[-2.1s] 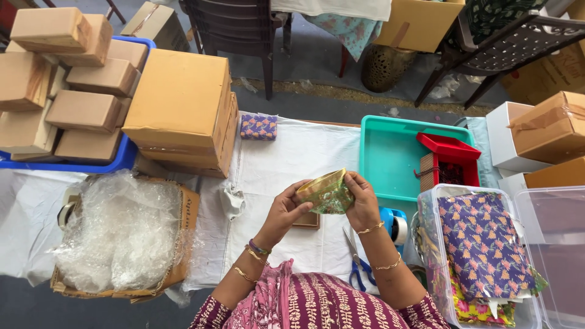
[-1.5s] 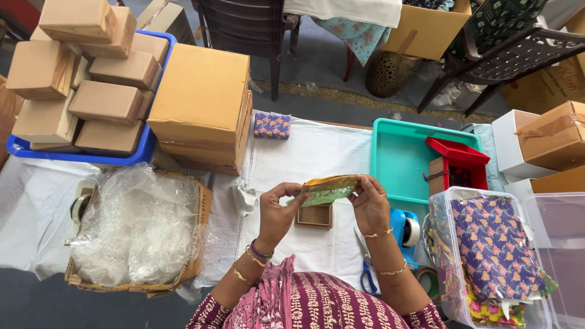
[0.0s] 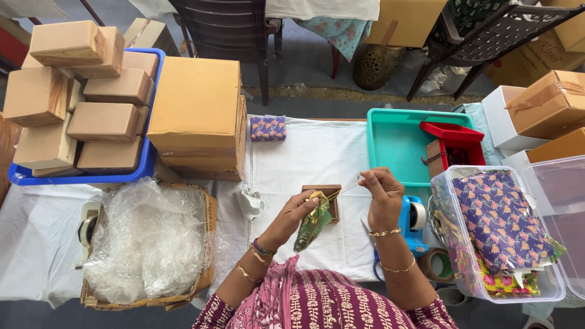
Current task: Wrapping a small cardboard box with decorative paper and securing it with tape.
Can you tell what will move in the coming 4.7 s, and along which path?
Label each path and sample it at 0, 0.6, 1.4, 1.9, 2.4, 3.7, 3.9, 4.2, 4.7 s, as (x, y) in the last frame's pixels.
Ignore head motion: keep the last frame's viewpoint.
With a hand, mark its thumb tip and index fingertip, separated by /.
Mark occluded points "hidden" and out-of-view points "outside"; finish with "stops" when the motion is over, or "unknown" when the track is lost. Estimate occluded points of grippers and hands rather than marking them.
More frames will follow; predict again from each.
green and gold fabric pouch: (313, 222) (318, 209) (329, 199) (330, 205) (336, 200) (353, 209) (357, 204) (372, 220) (368, 216)
left hand: (319, 200)/(333, 194) (309, 193)/(316, 197) (303, 194)/(306, 195) (311, 202)/(312, 190) (311, 200)/(321, 202) (343, 197)/(347, 191) (344, 200)/(350, 192) (349, 206)/(356, 198) (355, 218)/(359, 209)
right hand: (367, 173)/(364, 175) (330, 203)/(326, 199) (348, 190)/(344, 190) (352, 188)/(352, 184) (361, 188)/(357, 190) (368, 198)/(365, 189) (373, 203)/(369, 196) (391, 204)/(387, 196) (383, 198)/(383, 197)

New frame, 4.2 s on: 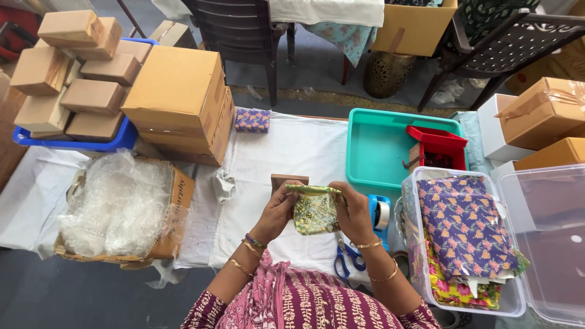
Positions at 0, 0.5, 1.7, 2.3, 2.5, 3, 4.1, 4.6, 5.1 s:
green and gold fabric pouch: (314, 209) (317, 206) (294, 202) (286, 204) (288, 203) (287, 204) (291, 204) (288, 202) hidden
left hand: (295, 193)/(304, 187) (301, 206)/(307, 198) (279, 199)/(281, 192) (278, 203)/(279, 199) (277, 202)/(270, 196) (276, 202)/(276, 198) (275, 202)/(278, 197) (274, 198)/(274, 188) (275, 220)/(273, 203)
right hand: (335, 195)/(330, 186) (337, 191)/(335, 190) (308, 196)/(305, 192) (302, 202)/(302, 200) (299, 203)/(305, 196) (296, 204)/(298, 203) (302, 200)/(306, 200) (301, 200)/(298, 189) (299, 217)/(297, 205)

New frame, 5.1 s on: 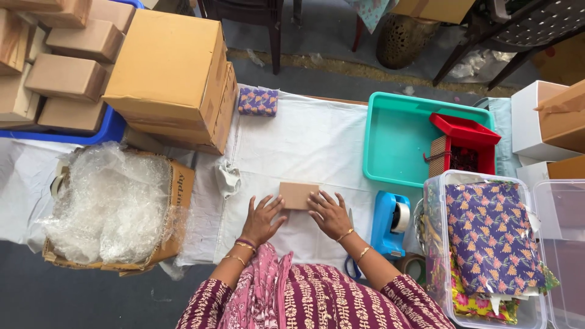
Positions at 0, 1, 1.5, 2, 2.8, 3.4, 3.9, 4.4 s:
small brown hinged box: (298, 196) (298, 196) (298, 196) (298, 196) (298, 196) (298, 196) (301, 202) (330, 186)
purple floral wrapping paper sheet: (492, 236) (492, 236) (491, 235) (425, 227) (386, 212) (274, 182) (265, 182) (288, 177)
crumpled grey-white rag: (228, 178) (215, 181) (209, 182) stops
left hand: (285, 218)/(283, 198) (230, 186)/(223, 179) (294, 175)/(290, 163) (410, 222)/(406, 226) (333, 198)/(331, 198) (232, 204)/(222, 202) (238, 220)/(236, 212) (277, 217)/(271, 204)
right hand: (311, 214)/(309, 200) (497, 231)/(531, 232) (531, 243)/(538, 250) (440, 241)/(446, 231) (445, 232)/(467, 209) (351, 216)/(353, 200) (305, 214)/(305, 184) (336, 212)/(356, 174)

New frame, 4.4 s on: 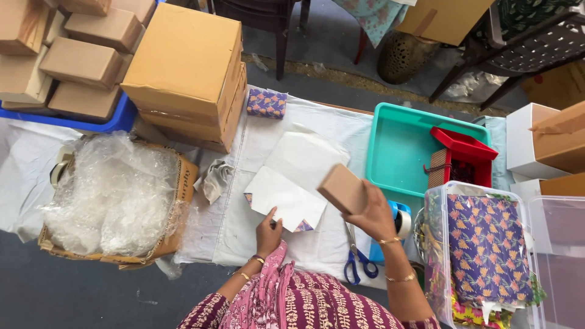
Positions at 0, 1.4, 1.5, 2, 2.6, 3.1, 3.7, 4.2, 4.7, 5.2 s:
small brown hinged box: (343, 189) (335, 185) (331, 188) (333, 180) hidden hidden hidden hidden hidden hidden
purple floral wrapping paper sheet: (294, 179) (323, 187) (323, 187) (323, 183) (321, 183) (317, 183) stops
left hand: (281, 219)/(276, 206) (318, 183)/(315, 179) (317, 183)/(313, 180) (315, 181)/(313, 180) (314, 181)/(309, 178) (305, 178)/(299, 178) (299, 184)/(299, 178) (299, 188)/(300, 183) (304, 182)/(293, 179) (315, 207)/(320, 185)
right hand: (343, 216)/(364, 180) (335, 207)/(338, 198) (336, 203)/(341, 200) (339, 203)/(343, 198) (317, 189)/(324, 174) (326, 187)/(329, 183) (326, 188)/(330, 185) (326, 188)/(329, 184) (326, 186)/(330, 185) (322, 184)/(326, 182)

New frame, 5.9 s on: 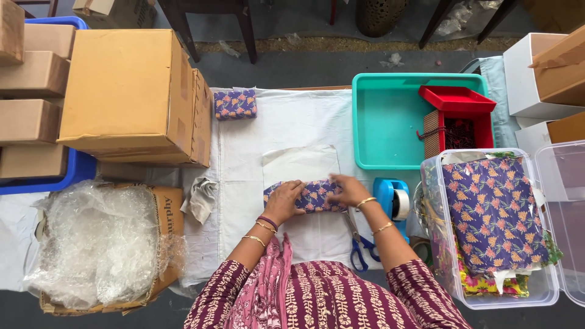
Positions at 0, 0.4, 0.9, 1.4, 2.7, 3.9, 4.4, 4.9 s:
left hand: (303, 212)/(304, 184) (303, 212)/(304, 183) (303, 212)/(305, 183) (303, 212)/(304, 183) (298, 212)/(292, 182) (285, 161)/(284, 161) (289, 153)/(287, 147) (293, 211)/(294, 192)
right hand: (327, 202)/(329, 172) (331, 186)/(338, 171) (329, 185)/(329, 182) (342, 181)/(340, 171) (312, 214)/(306, 182) (316, 220)/(305, 191) stops

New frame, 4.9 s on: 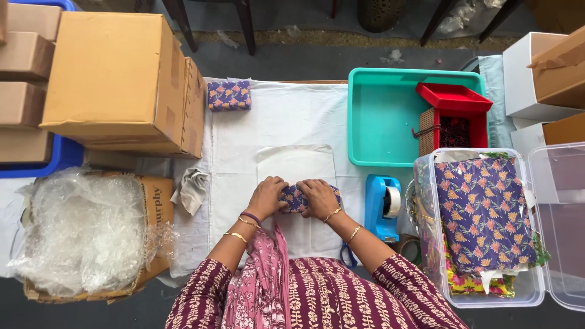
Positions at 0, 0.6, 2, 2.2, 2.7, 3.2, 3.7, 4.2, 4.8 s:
purple floral wrapping paper sheet: (296, 184) (298, 193) (303, 194) (303, 194) (299, 196) (301, 195) (301, 196) (296, 195) (296, 193)
piece of clear tape: hidden hidden hidden hidden hidden (392, 235) (341, 233) (300, 207) (301, 209)
left hand: (285, 205)/(287, 186) (287, 215)/(290, 208) (288, 219)/(291, 211) stops
right hand: (305, 215)/(299, 182) (304, 225)/(301, 204) (396, 241)/(403, 239) (391, 240)/(397, 241) (393, 239)/(398, 241) (393, 237)/(397, 238) (340, 238)/(340, 232) (304, 206)/(304, 204) (305, 204)/(307, 202)

